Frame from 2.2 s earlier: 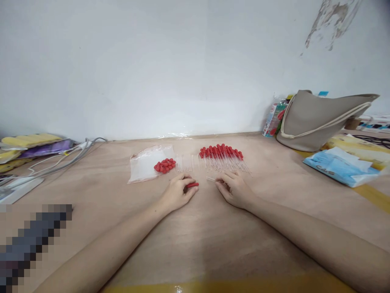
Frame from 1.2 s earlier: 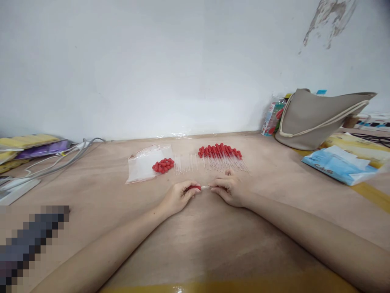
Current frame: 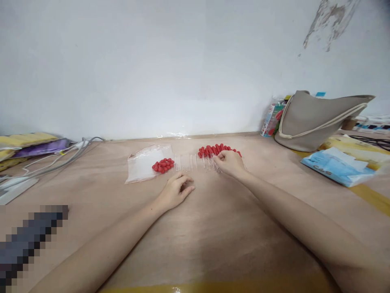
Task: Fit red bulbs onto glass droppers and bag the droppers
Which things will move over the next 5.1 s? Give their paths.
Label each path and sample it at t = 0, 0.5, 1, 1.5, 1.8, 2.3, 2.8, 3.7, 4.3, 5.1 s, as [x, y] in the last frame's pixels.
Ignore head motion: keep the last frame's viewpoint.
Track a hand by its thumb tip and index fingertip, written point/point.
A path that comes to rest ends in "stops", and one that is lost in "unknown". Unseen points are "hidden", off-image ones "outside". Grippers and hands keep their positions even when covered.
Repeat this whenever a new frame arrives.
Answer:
red rubber bulb: [211, 151] [201, 152] hidden hidden hidden hidden hidden hidden hidden hidden
red rubber bulb: hidden hidden hidden [153, 167] [154, 166] [192, 180] [191, 179] [194, 188] [193, 190] [228, 149]
clear glass dropper tube: hidden hidden hidden [209, 163] [227, 172] [209, 178] [206, 181] [208, 187] [206, 189] hidden
left hand: [193, 187]/[194, 183] [193, 188]/[194, 186] [179, 171]/[176, 172] [159, 166]/[155, 168] [158, 166]/[154, 166] [193, 183]/[196, 181] [195, 183]/[196, 181] [198, 190]/[201, 190] [198, 193]/[200, 191] [190, 185]/[191, 184]
right hand: [216, 158]/[218, 163] [205, 155]/[209, 158] [200, 162]/[198, 164] [211, 163]/[212, 165] [227, 172]/[228, 174] [217, 181]/[212, 180] [211, 185]/[209, 186] [212, 186]/[208, 188] [207, 188]/[207, 192] [231, 152]/[232, 155]

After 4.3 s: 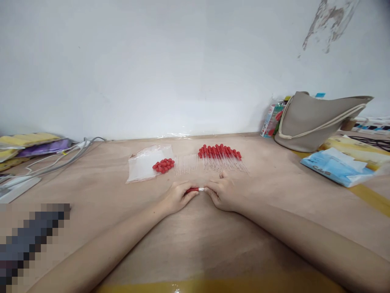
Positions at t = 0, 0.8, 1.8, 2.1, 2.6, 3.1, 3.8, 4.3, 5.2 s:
red rubber bulb: [193, 190] [228, 149] hidden hidden hidden hidden hidden hidden hidden
red rubber bulb: hidden hidden hidden [149, 165] [180, 171] [189, 183] [192, 184] [194, 187] [209, 161]
clear glass dropper tube: hidden hidden hidden hidden [201, 162] [209, 178] [206, 184] [206, 186] [217, 169]
left hand: [198, 192]/[200, 191] [190, 185]/[191, 184] [156, 162]/[153, 163] [156, 162]/[153, 167] [178, 172]/[178, 168] [191, 183]/[194, 184] [194, 184]/[197, 185] [196, 188]/[199, 188] [192, 185]/[194, 178]
right hand: [207, 188]/[207, 192] [231, 152]/[231, 155] [198, 161]/[200, 164] [196, 163]/[198, 165] [201, 162]/[201, 163] [214, 181]/[212, 182] [209, 186]/[206, 187] [209, 185]/[205, 187] [217, 169]/[217, 173]

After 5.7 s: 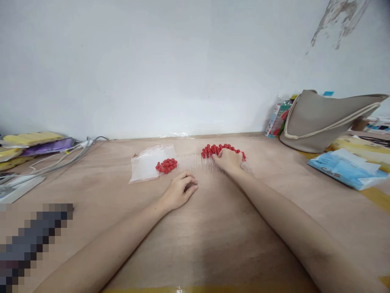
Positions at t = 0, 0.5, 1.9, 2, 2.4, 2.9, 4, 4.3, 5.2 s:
red rubber bulb: hidden hidden [196, 177] [197, 177] [196, 179] [198, 186] [205, 158] [200, 153] [200, 154]
clear glass dropper tube: hidden hidden [214, 178] [212, 178] [210, 181] [210, 185] [213, 168] hidden hidden
left hand: [196, 187]/[198, 186] [196, 187]/[197, 186] [194, 179]/[198, 173] [196, 180]/[200, 177] [199, 182]/[201, 179] [200, 187]/[202, 188] [196, 184]/[195, 178] [194, 186]/[194, 184] [168, 165]/[162, 162]
right hand: [216, 155]/[219, 161] [201, 160]/[202, 163] [217, 181]/[215, 181] [216, 181]/[214, 181] [213, 184]/[211, 185] [213, 184]/[209, 186] [209, 165]/[211, 172] [201, 158]/[204, 160] [195, 161]/[197, 164]

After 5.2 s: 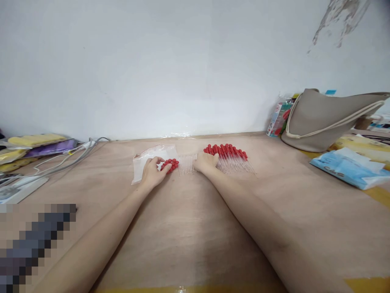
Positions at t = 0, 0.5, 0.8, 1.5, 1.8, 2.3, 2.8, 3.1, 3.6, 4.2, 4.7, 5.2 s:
red rubber bulb: [161, 166] [161, 164] [167, 158] [198, 181] [197, 180] [199, 188] [198, 189] [196, 185] [203, 154] hidden hidden hidden
clear glass dropper tube: hidden [212, 167] [225, 173] [215, 181] [211, 183] [213, 186] [211, 188] [209, 185] hidden hidden hidden hidden
red rubber bulb: hidden hidden hidden hidden hidden hidden hidden hidden hidden hidden [161, 168] [165, 158]
left hand: [170, 165]/[164, 162] [167, 162]/[165, 164] [170, 160]/[170, 157] [202, 184]/[196, 182] [201, 184]/[202, 180] [204, 190]/[206, 190] [204, 191]/[205, 190] [201, 188]/[202, 184] [196, 185]/[194, 185] [196, 186]/[195, 185] [172, 171]/[163, 168] [165, 160]/[164, 160]
right hand: [197, 161]/[199, 164] [212, 169]/[213, 171] [227, 178]/[222, 173] [219, 184]/[217, 184] [217, 186]/[217, 188] [219, 184]/[215, 187] [213, 187]/[215, 191] [212, 186]/[213, 191] [207, 156]/[209, 161] [200, 157]/[202, 160] [200, 163]/[201, 165] [212, 166]/[211, 166]

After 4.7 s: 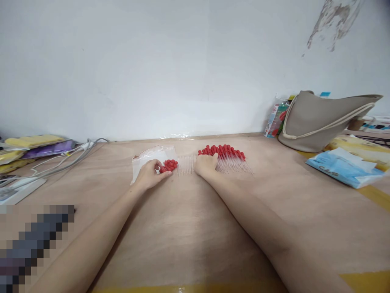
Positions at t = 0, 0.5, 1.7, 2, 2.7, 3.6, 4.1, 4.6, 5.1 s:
red rubber bulb: [160, 168] [163, 159] [197, 182] [196, 181] [195, 186] [202, 157] [201, 153] hidden hidden
clear glass dropper tube: hidden [210, 164] [213, 183] [212, 183] [208, 185] [210, 165] hidden hidden hidden
left hand: [170, 172]/[161, 168] [164, 160]/[163, 161] [199, 184]/[201, 184] [200, 185]/[201, 184] [200, 188]/[200, 187] [192, 183]/[192, 176] [191, 183]/[193, 184] [172, 167]/[170, 167] [162, 167]/[158, 166]
right hand: [198, 163]/[199, 165] [211, 166]/[210, 167] [217, 187]/[210, 184] [217, 187]/[210, 184] [211, 185]/[207, 186] [208, 163]/[210, 171] [203, 157]/[207, 161] [195, 162]/[196, 164] [201, 168]/[202, 169]

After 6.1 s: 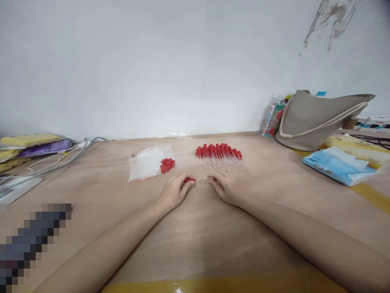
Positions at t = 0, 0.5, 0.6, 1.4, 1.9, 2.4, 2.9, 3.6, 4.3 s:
red rubber bulb: [190, 180] [193, 181] [194, 183] [194, 188] [204, 163] [194, 153] [190, 155] stops
clear glass dropper tube: [208, 179] [207, 181] [207, 183] [206, 187] [213, 170] hidden hidden hidden [192, 164]
red rubber bulb: hidden hidden hidden hidden hidden hidden hidden [156, 165] [189, 180]
clear glass dropper tube: hidden hidden hidden hidden hidden hidden hidden [191, 159] [207, 179]
left hand: [193, 182]/[194, 181] [196, 184]/[197, 183] [196, 186]/[198, 184] [198, 190]/[199, 188] [193, 185]/[194, 182] [193, 186]/[194, 187] [177, 170]/[176, 171] [157, 165]/[156, 159] [191, 181]/[193, 181]
right hand: [212, 181]/[209, 180] [210, 183]/[205, 182] [210, 184]/[205, 184] [207, 187]/[207, 190] [213, 169]/[213, 173] [195, 156]/[198, 159] [189, 160]/[193, 164] [192, 160]/[194, 163] [212, 181]/[210, 181]

